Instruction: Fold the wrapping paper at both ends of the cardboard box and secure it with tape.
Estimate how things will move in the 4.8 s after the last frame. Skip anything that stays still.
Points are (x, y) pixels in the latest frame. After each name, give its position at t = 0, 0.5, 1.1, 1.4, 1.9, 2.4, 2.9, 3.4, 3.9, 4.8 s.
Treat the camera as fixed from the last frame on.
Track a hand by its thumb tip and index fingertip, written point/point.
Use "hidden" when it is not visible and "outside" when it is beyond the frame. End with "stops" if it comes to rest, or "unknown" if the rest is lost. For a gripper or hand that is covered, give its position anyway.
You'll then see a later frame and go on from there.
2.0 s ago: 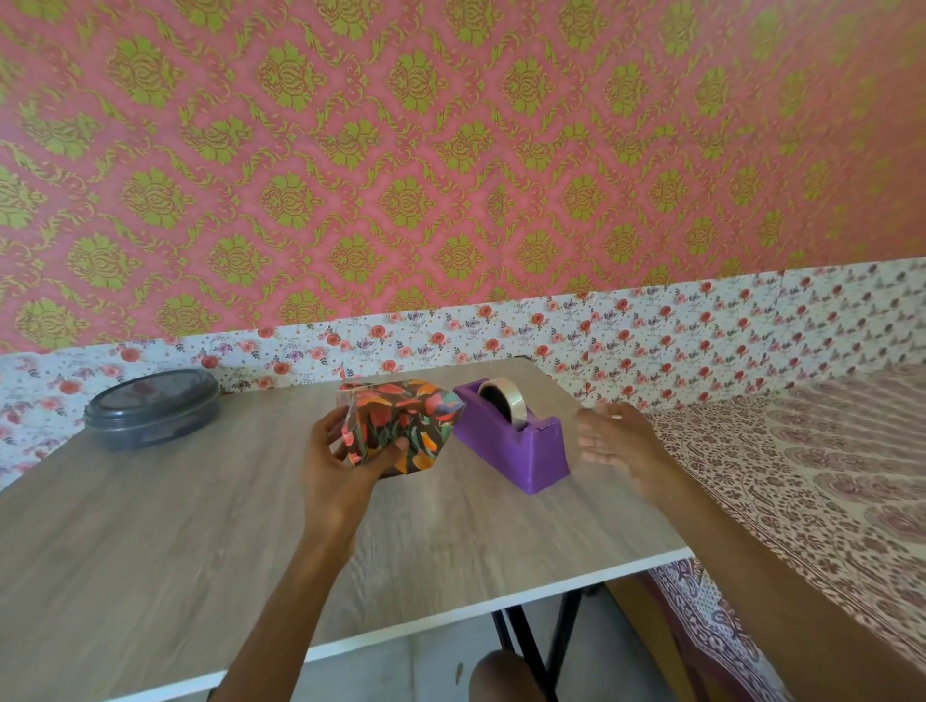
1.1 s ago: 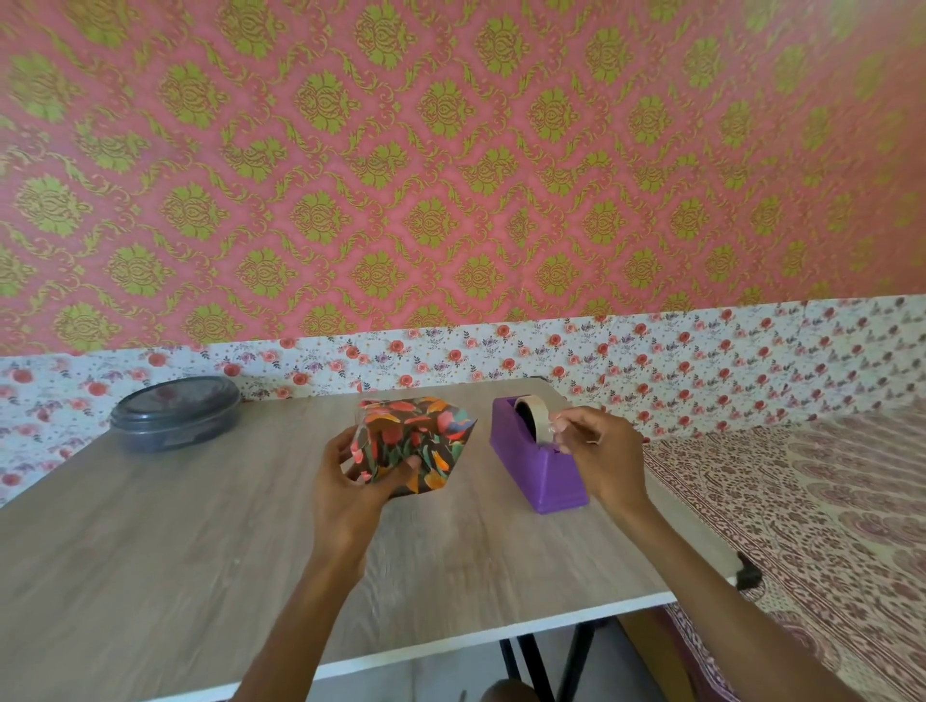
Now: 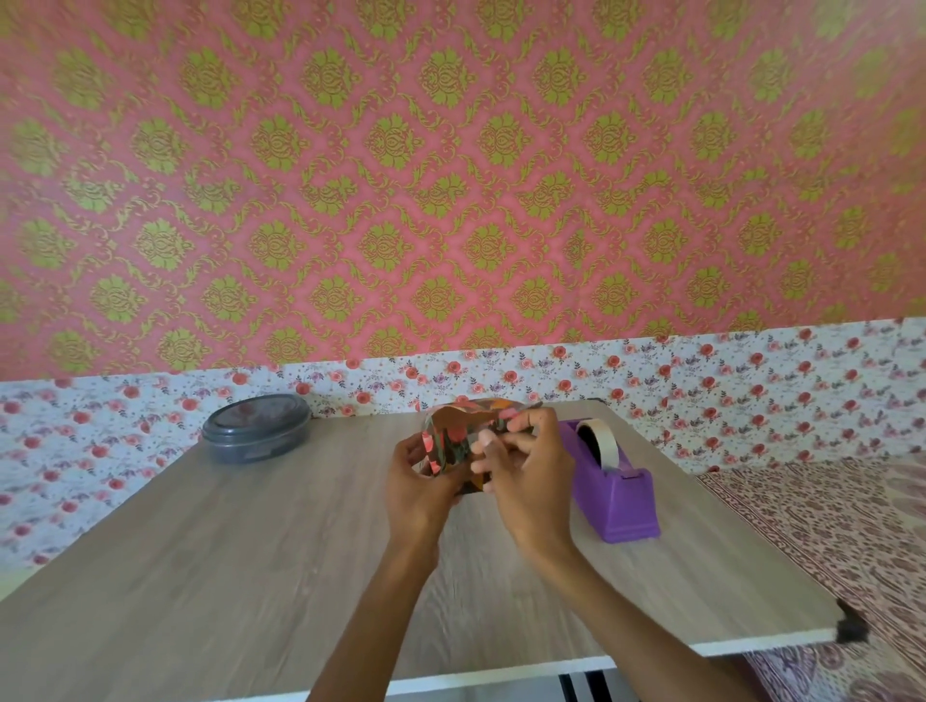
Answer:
left hand: (479, 460)/(438, 438) (479, 454)/(434, 434) (480, 457)/(435, 433) (486, 458)/(437, 434) (480, 454)/(430, 433) (467, 453)/(427, 436) (463, 450)/(426, 432) (468, 438)/(422, 423) (469, 421)/(424, 424) (466, 431)/(441, 436)
right hand: (487, 432)/(509, 428) (493, 422)/(512, 434) (488, 428)/(508, 432) (498, 428)/(507, 431) (478, 413)/(517, 437) (457, 436)/(500, 418) (462, 423)/(492, 431) (484, 416)/(498, 432) (487, 417)/(500, 432) (491, 401)/(513, 436)

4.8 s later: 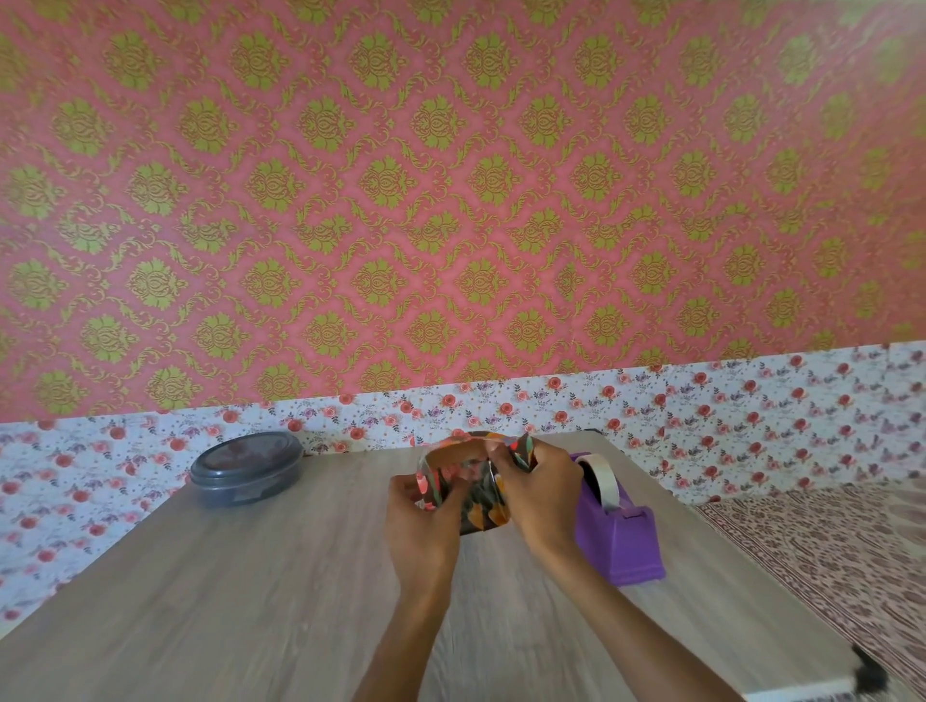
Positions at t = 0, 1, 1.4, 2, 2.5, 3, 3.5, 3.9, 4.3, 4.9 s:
left hand: (463, 473)/(437, 479) (419, 429)/(435, 414) (410, 442)/(428, 428) (425, 436)/(417, 434) (420, 437)/(427, 411) (426, 441)/(443, 419) (428, 438)/(445, 428) (421, 441)/(444, 432) (428, 466)/(450, 444) (430, 422)/(407, 456)
right hand: (488, 440)/(511, 477) (505, 421)/(499, 398) (522, 438)/(506, 429) (510, 438)/(500, 429) (507, 424)/(506, 409) (485, 416)/(496, 412) (487, 416)/(499, 423) (509, 426)/(502, 393) (531, 441)/(514, 431) (493, 405)/(506, 435)

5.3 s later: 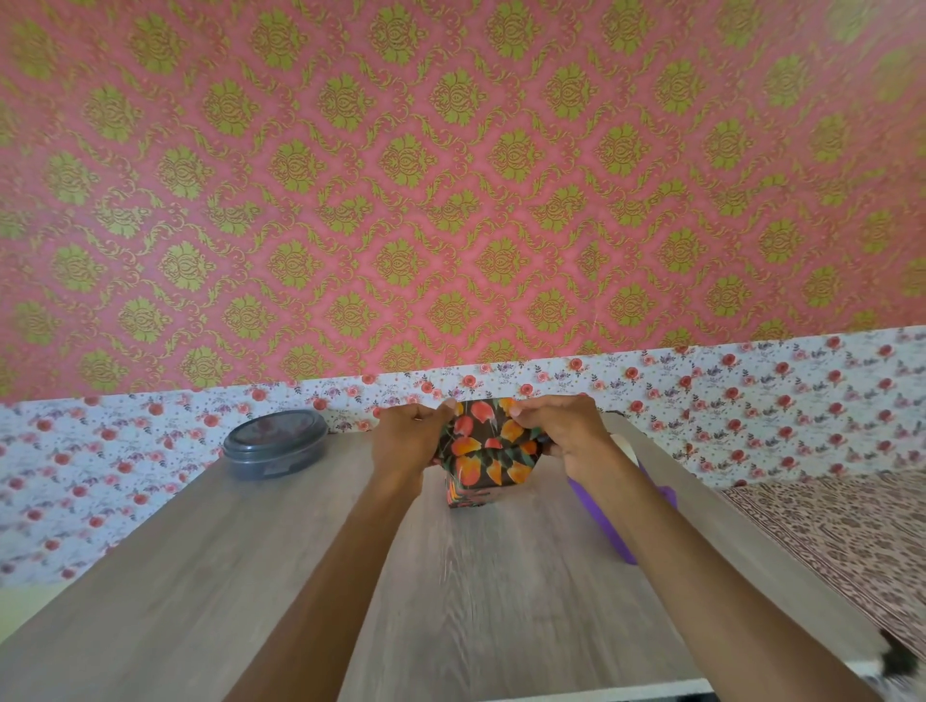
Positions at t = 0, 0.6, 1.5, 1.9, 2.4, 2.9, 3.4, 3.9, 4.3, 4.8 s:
box wrapped in tulip-print paper: (489, 449) (487, 483) (479, 495) (479, 494) (481, 493) (490, 457) (514, 433) (529, 435) (534, 443) (542, 451)
left hand: (452, 397)/(444, 424) (461, 455)/(453, 468) (468, 543)/(449, 522) (463, 544)/(447, 527) (495, 543)/(457, 458) (498, 469)/(451, 432) (511, 446)/(491, 448) (527, 441)/(512, 437) (527, 443)/(509, 441) (532, 449)/(518, 451)
right hand: (506, 414)/(515, 407) (517, 458)/(521, 454) (512, 539)/(527, 519) (511, 537)/(528, 524) (510, 537)/(522, 522) (513, 451)/(526, 423) (542, 437)/(567, 413) (558, 439)/(577, 413) (564, 452)/(582, 424) (637, 444)/(625, 453)

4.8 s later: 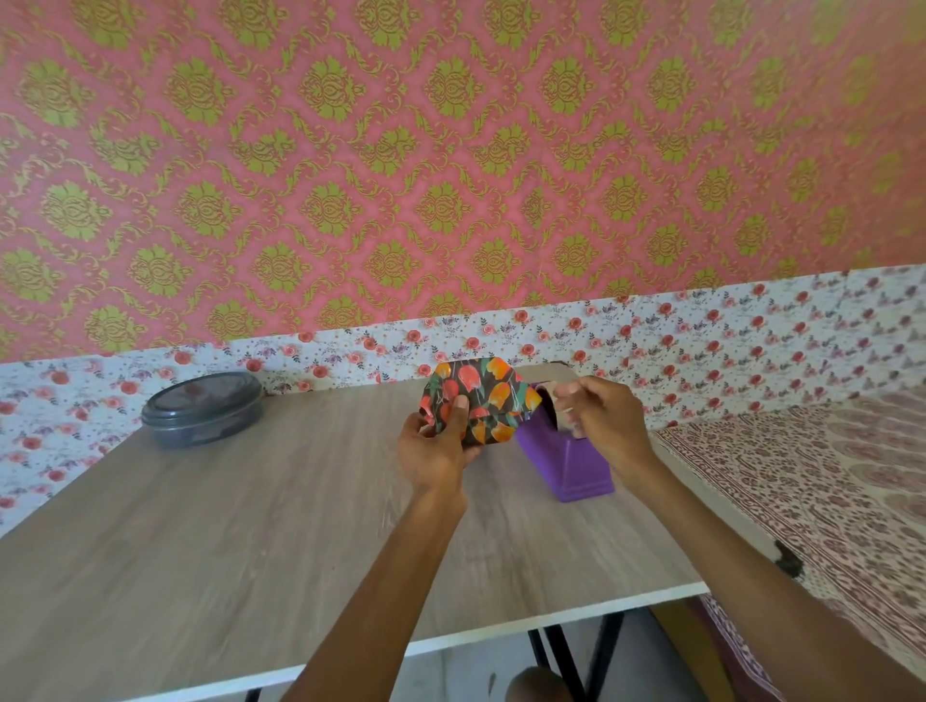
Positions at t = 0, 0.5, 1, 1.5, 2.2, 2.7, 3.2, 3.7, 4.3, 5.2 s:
box wrapped in tulip-print paper: (476, 400) (485, 401) (480, 405) (481, 408) (485, 406) (483, 398) (483, 400) (485, 395) (473, 402) (410, 466)
purple tape dispenser: (564, 450) (569, 449) (558, 449) (556, 450) (526, 463) stops
left hand: (465, 399)/(451, 402) (471, 398)/(453, 403) (468, 404)/(451, 406) (467, 406)/(451, 407) (472, 403)/(455, 408) (472, 405)/(464, 416) (479, 409)/(467, 428) (477, 406)/(466, 423) (462, 402)/(438, 418) (408, 494)/(407, 469)
right hand: (570, 389)/(559, 399) (583, 414)/(592, 434) (558, 427)/(565, 421) (563, 444)/(563, 439) (570, 445)/(565, 441) (486, 419)/(527, 381) (488, 419)/(532, 404) (486, 404)/(542, 411) (493, 408)/(507, 407) (434, 490)/(433, 475)

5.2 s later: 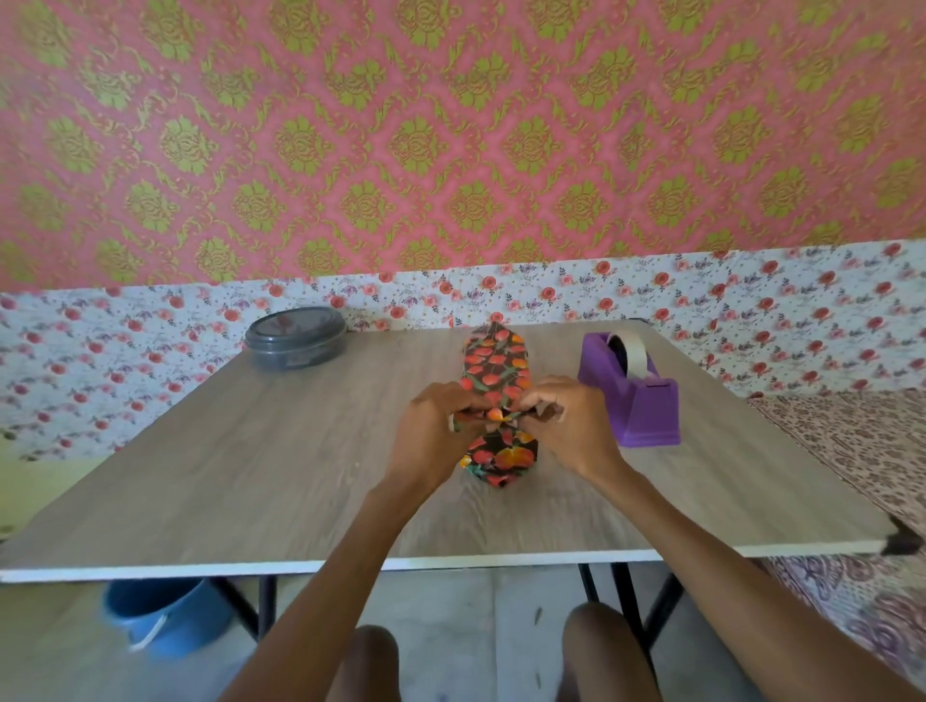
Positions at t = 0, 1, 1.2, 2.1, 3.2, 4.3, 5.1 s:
box wrapped in tulip-print paper: (496, 400) (491, 385) (491, 379) (493, 400) (489, 401) (491, 396) (514, 382)
left hand: (494, 425)/(494, 402) (486, 425)/(523, 399) (499, 407)/(535, 388) (472, 432)/(483, 428) (494, 433)/(491, 396) (493, 436)/(460, 378) (524, 426)/(485, 369)
right hand: (517, 425)/(517, 411) (520, 418)/(520, 409) (523, 417)/(523, 410) (529, 422)/(521, 417) (523, 431)/(517, 431) (505, 435)/(531, 389) (530, 421)/(566, 386)

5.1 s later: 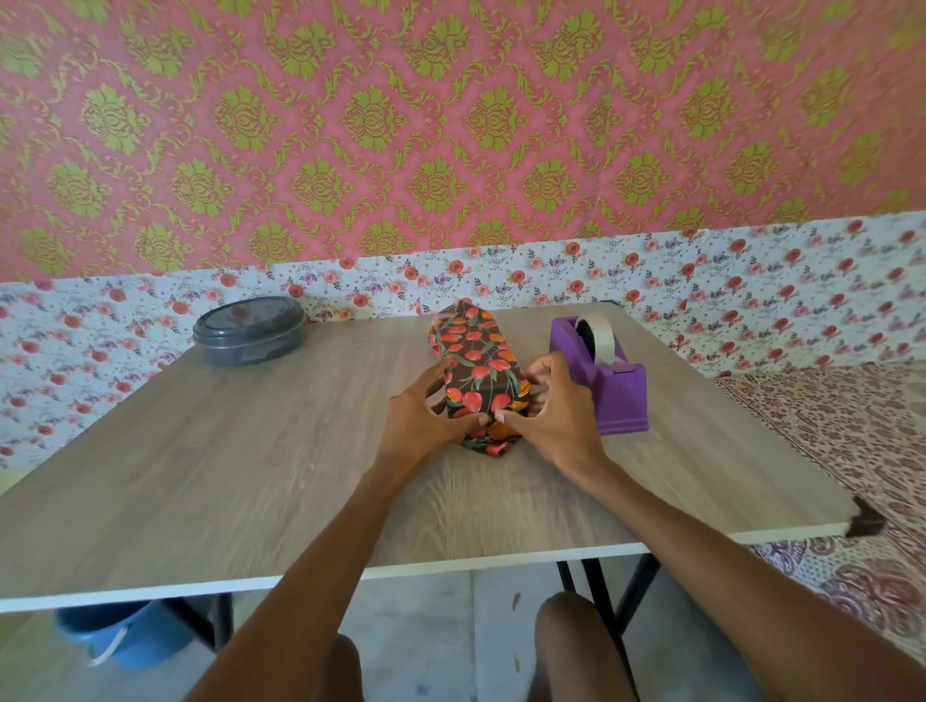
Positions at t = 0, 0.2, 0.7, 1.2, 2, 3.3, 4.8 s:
right hand: (495, 413)/(531, 375) (496, 412)/(535, 375) (626, 344)/(623, 356) (621, 361)/(625, 372) (618, 352)/(625, 344) (626, 380)/(647, 376) (626, 396)/(646, 378)

